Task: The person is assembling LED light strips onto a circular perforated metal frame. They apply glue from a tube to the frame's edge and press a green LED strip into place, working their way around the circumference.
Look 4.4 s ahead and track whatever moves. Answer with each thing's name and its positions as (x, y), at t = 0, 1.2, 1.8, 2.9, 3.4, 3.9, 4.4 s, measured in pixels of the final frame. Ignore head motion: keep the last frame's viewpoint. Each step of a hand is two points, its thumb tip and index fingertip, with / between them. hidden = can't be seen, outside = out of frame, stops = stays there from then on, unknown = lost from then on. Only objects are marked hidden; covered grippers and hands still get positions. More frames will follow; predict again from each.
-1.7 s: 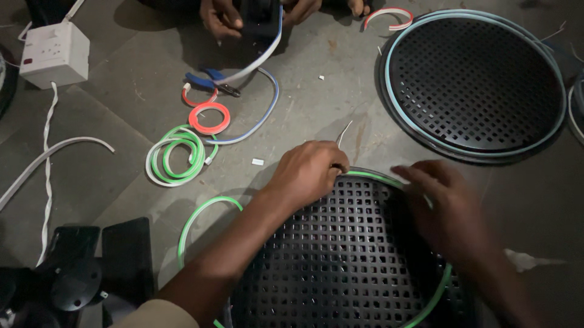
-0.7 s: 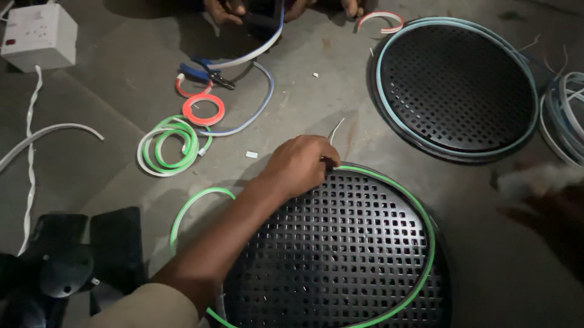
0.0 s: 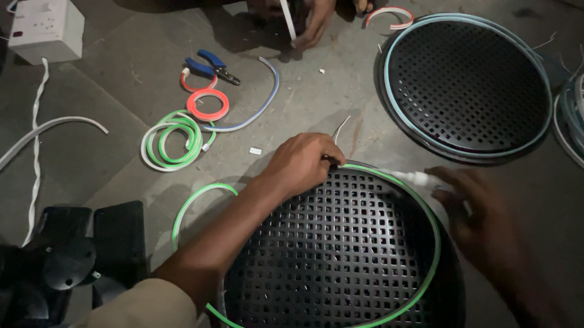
green LED strip: (426, 208) (420, 204) (421, 205) (430, 210) (417, 194) (437, 266) (438, 262)
white glue bottle: (429, 182) (413, 174) (423, 179) (468, 180) (472, 177) stops
left hand: (321, 163)/(341, 162) (323, 163)/(339, 163) (323, 163)/(340, 162) (326, 161)/(340, 161) (329, 162)/(342, 160) stops
right hand: (437, 195)/(431, 172) (426, 188)/(416, 167) (429, 188)/(419, 169) (454, 187)/(457, 176) (426, 193)/(421, 177) (401, 187)/(386, 171) (396, 190)/(380, 168)

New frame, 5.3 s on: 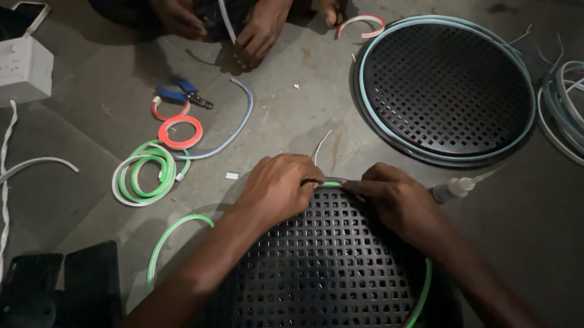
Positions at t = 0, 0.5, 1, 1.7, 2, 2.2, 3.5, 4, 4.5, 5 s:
green LED strip: (428, 273) (429, 275) (429, 276) (430, 277) (430, 275) (430, 275) outside outside outside outside
left hand: (311, 184)/(319, 182) (309, 184)/(319, 183) (310, 183)/(320, 181) (312, 183)/(321, 181) (312, 184)/(320, 182) (311, 183)/(322, 183) (197, 320)/(189, 294) (156, 212)/(155, 234) (189, 300)/(165, 290) outside/(177, 279)
right hand: (374, 203)/(345, 184) (374, 198)/(347, 181) (370, 200)/(345, 183) (372, 200)/(344, 182) (372, 201)/(346, 181) (372, 199)/(346, 180) outside outside outside outside

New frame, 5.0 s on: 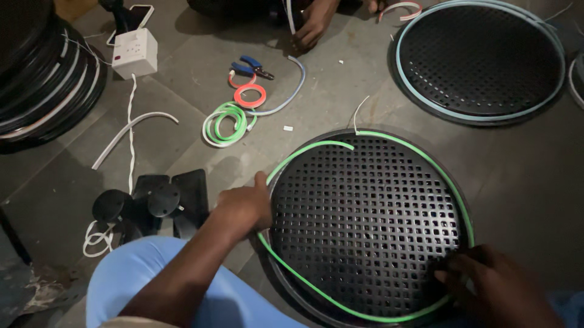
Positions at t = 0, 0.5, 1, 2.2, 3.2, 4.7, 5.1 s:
green LED strip: (383, 319) (382, 315) (383, 314) (385, 316) (434, 303) (454, 230) (453, 190)
round black perforated frame: (367, 226) (367, 226) (367, 226) (367, 226) (351, 231) (352, 203) (358, 174)
left hand: (261, 218)/(254, 181) (266, 231)/(258, 215) (261, 210)/(256, 200) (253, 170)/(241, 176) (261, 215)/(254, 227) (316, 179)/(265, 172) (358, 132)/(344, 102)
right hand: (443, 284)/(450, 271) (441, 281)/(451, 269) (444, 285)/(449, 272) (445, 278)/(452, 267) (466, 259)/(475, 254) (423, 151)/(440, 161) (410, 128)/(401, 125)

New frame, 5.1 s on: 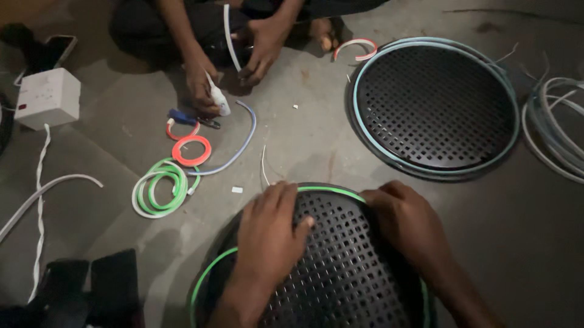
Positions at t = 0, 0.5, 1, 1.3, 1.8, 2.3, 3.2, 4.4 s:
green LED strip: (425, 301) (420, 279) (420, 283) (420, 287) (338, 189) (340, 191) (422, 301) outside
left hand: (312, 221)/(294, 183) (326, 215)/(309, 183) (323, 217)/(310, 184) (328, 221)/(311, 182) (337, 225)/(320, 182) (336, 226)/(320, 183) (336, 228)/(323, 184) (336, 231)/(323, 190)
right hand: (372, 208)/(362, 202) (370, 206)/(358, 189) (368, 207)/(355, 190) (369, 209)/(355, 191) (364, 207)/(356, 188) (363, 208)/(355, 190) (368, 207)/(356, 193) (375, 219)/(363, 205)

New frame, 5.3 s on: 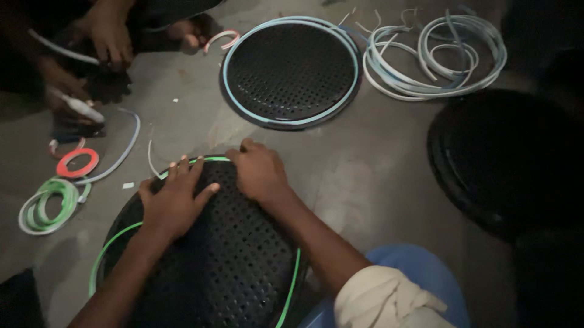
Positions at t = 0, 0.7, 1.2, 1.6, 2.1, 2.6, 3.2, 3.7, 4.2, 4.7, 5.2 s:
green LED strip: (294, 278) (287, 258) (256, 206) (246, 200) (241, 203) (240, 204) (235, 204) (235, 204) (241, 204) (229, 201) (237, 199)
pair of black plastic stands: (16, 301) (16, 301) (16, 301) (16, 301) (16, 301) (16, 301) (16, 301) (16, 301) (16, 301) (16, 301) outside
left hand: (215, 189)/(198, 160) (214, 188)/(197, 158) (212, 184)/(194, 155) (212, 183)/(194, 154) (211, 182)/(192, 155) (210, 181)/(192, 155) (210, 181)/(192, 154) (209, 181)/(191, 154) (187, 198)/(172, 176) outside outside
right hand: (240, 167)/(230, 156) (240, 168)/(228, 157) (232, 154)/(221, 151) (228, 154)/(218, 153) (230, 156)/(218, 151) (228, 157)/(218, 151) (227, 157)/(216, 149) (225, 155)/(216, 150) (235, 161)/(223, 150) (224, 156)/(218, 148) (230, 154)/(225, 151)

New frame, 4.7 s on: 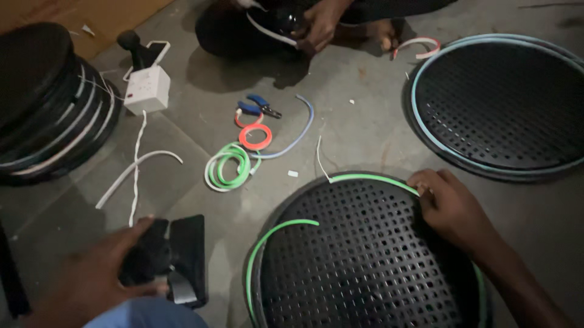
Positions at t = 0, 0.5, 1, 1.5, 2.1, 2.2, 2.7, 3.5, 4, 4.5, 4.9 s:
green LED strip: (479, 282) (471, 274) (483, 258) (483, 258) (483, 258) (483, 258) (489, 260) (470, 253) (470, 255) stops
white glue bottle: (289, 7) (289, 7) (289, 7) (339, 203) (437, 151) (451, 151) (458, 158) (457, 182) (444, 182) stops
pair of black plastic stands: (166, 260) (167, 254) (161, 186) (164, 172) (186, 146) stops
left hand: (167, 287)/(150, 214) (171, 279)/(165, 222) (169, 184)/(140, 166) (176, 159)/(146, 145) (244, 144)/(230, 126) (294, 177)/(291, 160) (389, 212)/(374, 174) (383, 210)/(377, 175) stops
right hand: (421, 193)/(412, 180) (420, 190)/(412, 182) (407, 195)/(401, 173) (338, 217)/(341, 192) (432, 163)/(430, 155) (444, 161)/(445, 158) (452, 168)/(450, 163) (471, 194)/(464, 173) (457, 192)/(448, 175) (460, 195)/(451, 176) (463, 187)/(451, 174)

